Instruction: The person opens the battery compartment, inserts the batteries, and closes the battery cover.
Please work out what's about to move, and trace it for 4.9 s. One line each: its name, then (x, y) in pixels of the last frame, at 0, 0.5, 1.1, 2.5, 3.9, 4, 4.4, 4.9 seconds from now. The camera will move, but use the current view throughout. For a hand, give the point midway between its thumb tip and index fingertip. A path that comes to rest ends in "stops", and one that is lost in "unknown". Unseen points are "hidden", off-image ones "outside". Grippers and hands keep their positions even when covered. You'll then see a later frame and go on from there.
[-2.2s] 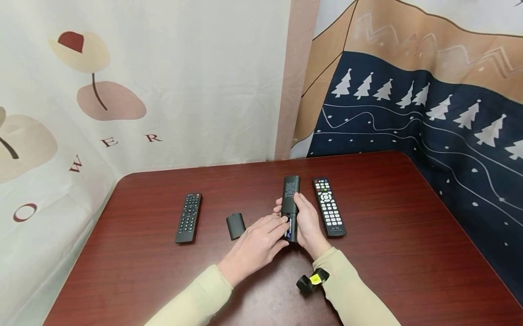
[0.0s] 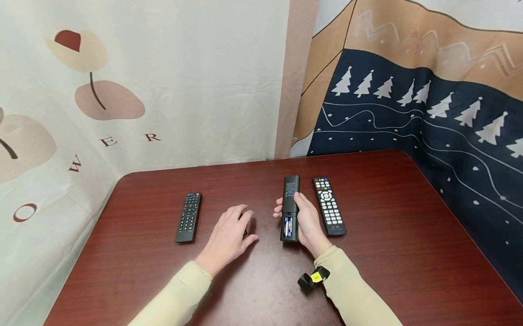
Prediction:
black battery cover: (239, 225) (241, 226) (242, 228) (253, 227) (274, 234) (276, 234) (282, 234) (284, 235)
left hand: (247, 228) (238, 226) (235, 225) (252, 224) (274, 234) (275, 235) (279, 237) (281, 238)

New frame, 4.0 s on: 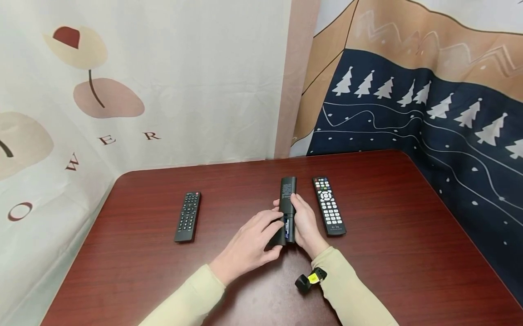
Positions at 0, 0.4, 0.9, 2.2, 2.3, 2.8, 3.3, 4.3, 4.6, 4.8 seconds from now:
long black remote control: (288, 208) (288, 209) (286, 209) (287, 209) (287, 209) (286, 208) (287, 210) (290, 209) (295, 207) (298, 205)
black battery cover: (277, 234) (282, 234) (284, 235) (287, 233) (287, 233) (287, 231) (288, 233) (290, 230) (295, 229) (298, 227)
left hand: (275, 235) (279, 237) (281, 238) (282, 235) (282, 235) (283, 235) (284, 235) (277, 234) (269, 231) (263, 228)
right hand: (280, 194) (280, 193) (278, 194) (279, 192) (279, 193) (279, 192) (279, 195) (283, 193) (287, 191) (289, 188)

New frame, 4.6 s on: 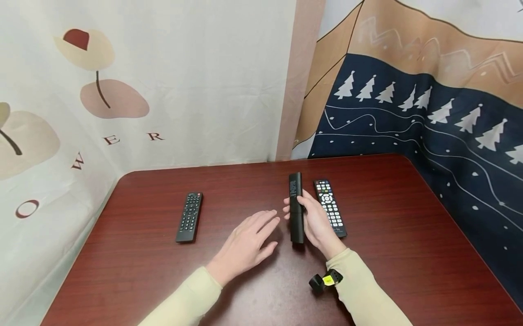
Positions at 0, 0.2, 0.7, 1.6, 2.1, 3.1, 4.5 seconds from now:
long black remote control: (296, 208) (299, 206) (310, 204) (331, 204) (344, 202) (352, 204) (352, 207)
black battery cover: (296, 230) (299, 228) (310, 227) hidden hidden hidden hidden
left hand: (270, 232) (264, 229) (253, 218) (238, 209) (234, 204) (230, 201) (224, 199)
right hand: (288, 192) (291, 190) (302, 186) (319, 186) (336, 185) (344, 193) (345, 200)

